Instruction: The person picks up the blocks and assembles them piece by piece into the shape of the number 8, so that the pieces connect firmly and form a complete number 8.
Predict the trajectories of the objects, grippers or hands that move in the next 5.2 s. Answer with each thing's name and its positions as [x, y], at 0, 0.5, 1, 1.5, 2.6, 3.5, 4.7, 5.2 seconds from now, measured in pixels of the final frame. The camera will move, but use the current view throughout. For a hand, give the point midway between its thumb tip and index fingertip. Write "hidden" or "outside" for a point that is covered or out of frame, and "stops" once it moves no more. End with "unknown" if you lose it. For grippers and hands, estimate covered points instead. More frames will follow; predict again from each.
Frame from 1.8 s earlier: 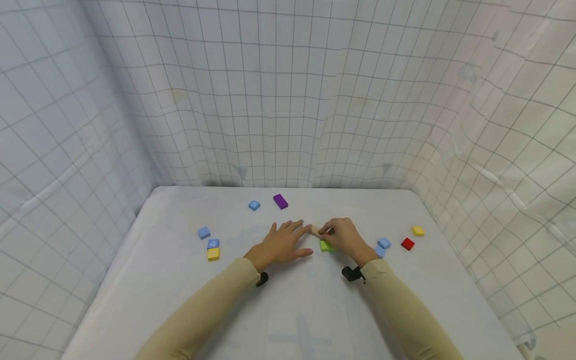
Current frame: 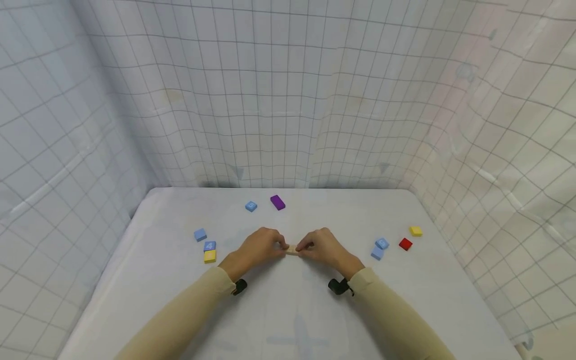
yellow square block: [210, 256] [210, 256] [210, 256] [210, 256] hidden [215, 255] [246, 254] [260, 252]
left hand: [277, 251] [274, 257] [275, 261] [274, 261] [215, 250] [211, 257] [241, 254] [252, 252]
right hand: [289, 251] [287, 257] [288, 261] stops

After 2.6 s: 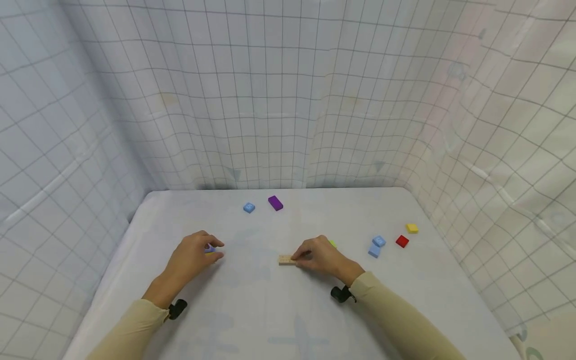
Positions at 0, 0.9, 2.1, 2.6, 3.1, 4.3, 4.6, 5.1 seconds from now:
yellow square block: hidden [214, 257] [245, 255] [258, 253] [267, 253] [275, 251] stops
left hand: [214, 252] [210, 259] [240, 255] [251, 253] [260, 253] [268, 252] stops

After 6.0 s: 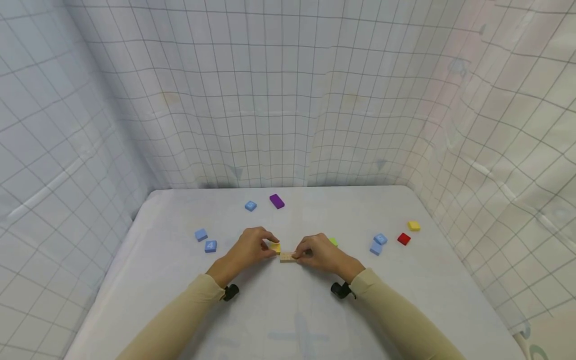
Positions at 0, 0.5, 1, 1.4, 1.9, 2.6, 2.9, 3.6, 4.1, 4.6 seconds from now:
light blue square block: [211, 246] [211, 246] [211, 246] [211, 245] [211, 245] [218, 246] [225, 249] [239, 257] [249, 260] [260, 263]
left hand: [267, 249] [246, 240] [218, 241] [210, 245] [208, 247] [215, 249] [222, 250] [234, 259] [244, 261] [253, 264]

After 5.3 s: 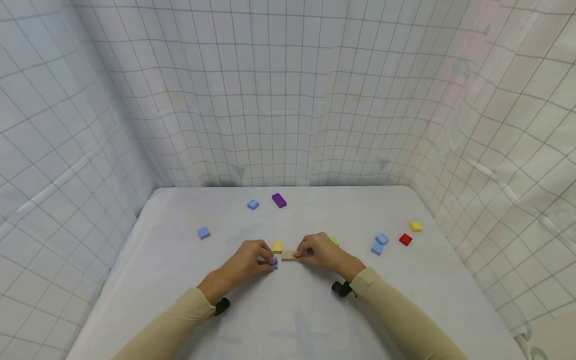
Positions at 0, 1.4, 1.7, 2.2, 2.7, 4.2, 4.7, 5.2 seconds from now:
light blue square block: [377, 248] [377, 248] [377, 248] [377, 248] [377, 248] [376, 247] [374, 249] [363, 253]
right hand: [287, 257] [287, 256] [286, 257] [288, 252] [306, 242] [367, 250] [364, 252] [353, 255]

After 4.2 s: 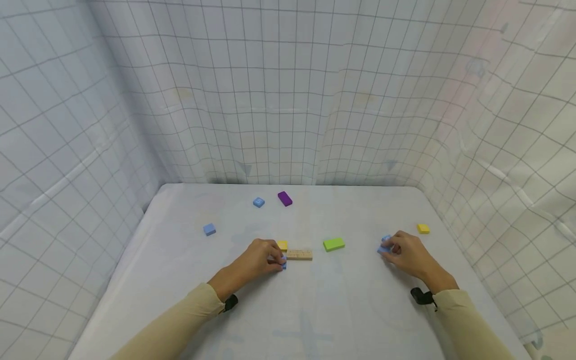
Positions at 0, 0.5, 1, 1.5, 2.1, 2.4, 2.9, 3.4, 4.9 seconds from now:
light blue square block: [383, 249] [381, 251] [369, 255] [353, 259] [334, 260] [328, 260] [323, 259] [320, 254] [317, 248]
right hand: [373, 251] [370, 253] [359, 256] [342, 261] [323, 263] [318, 262] [313, 260] [310, 254] [308, 250]

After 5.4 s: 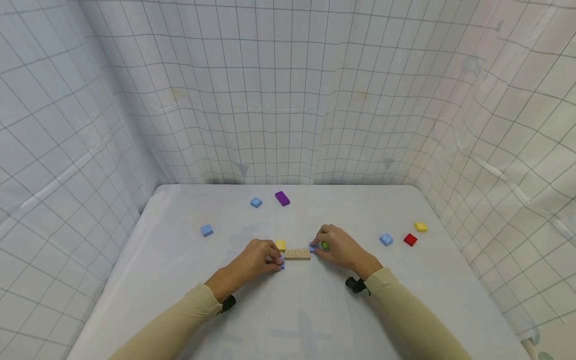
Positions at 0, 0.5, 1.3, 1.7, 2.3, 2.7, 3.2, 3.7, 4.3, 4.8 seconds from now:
light blue square block: [386, 239] [386, 239] [386, 239] [386, 239] [386, 239] [385, 239] [385, 239] [382, 241] [377, 244] [367, 249]
right hand: [305, 249] [304, 249] [311, 246] [331, 242] [369, 236] [375, 240] [374, 241] [371, 242] [365, 246] [355, 251]

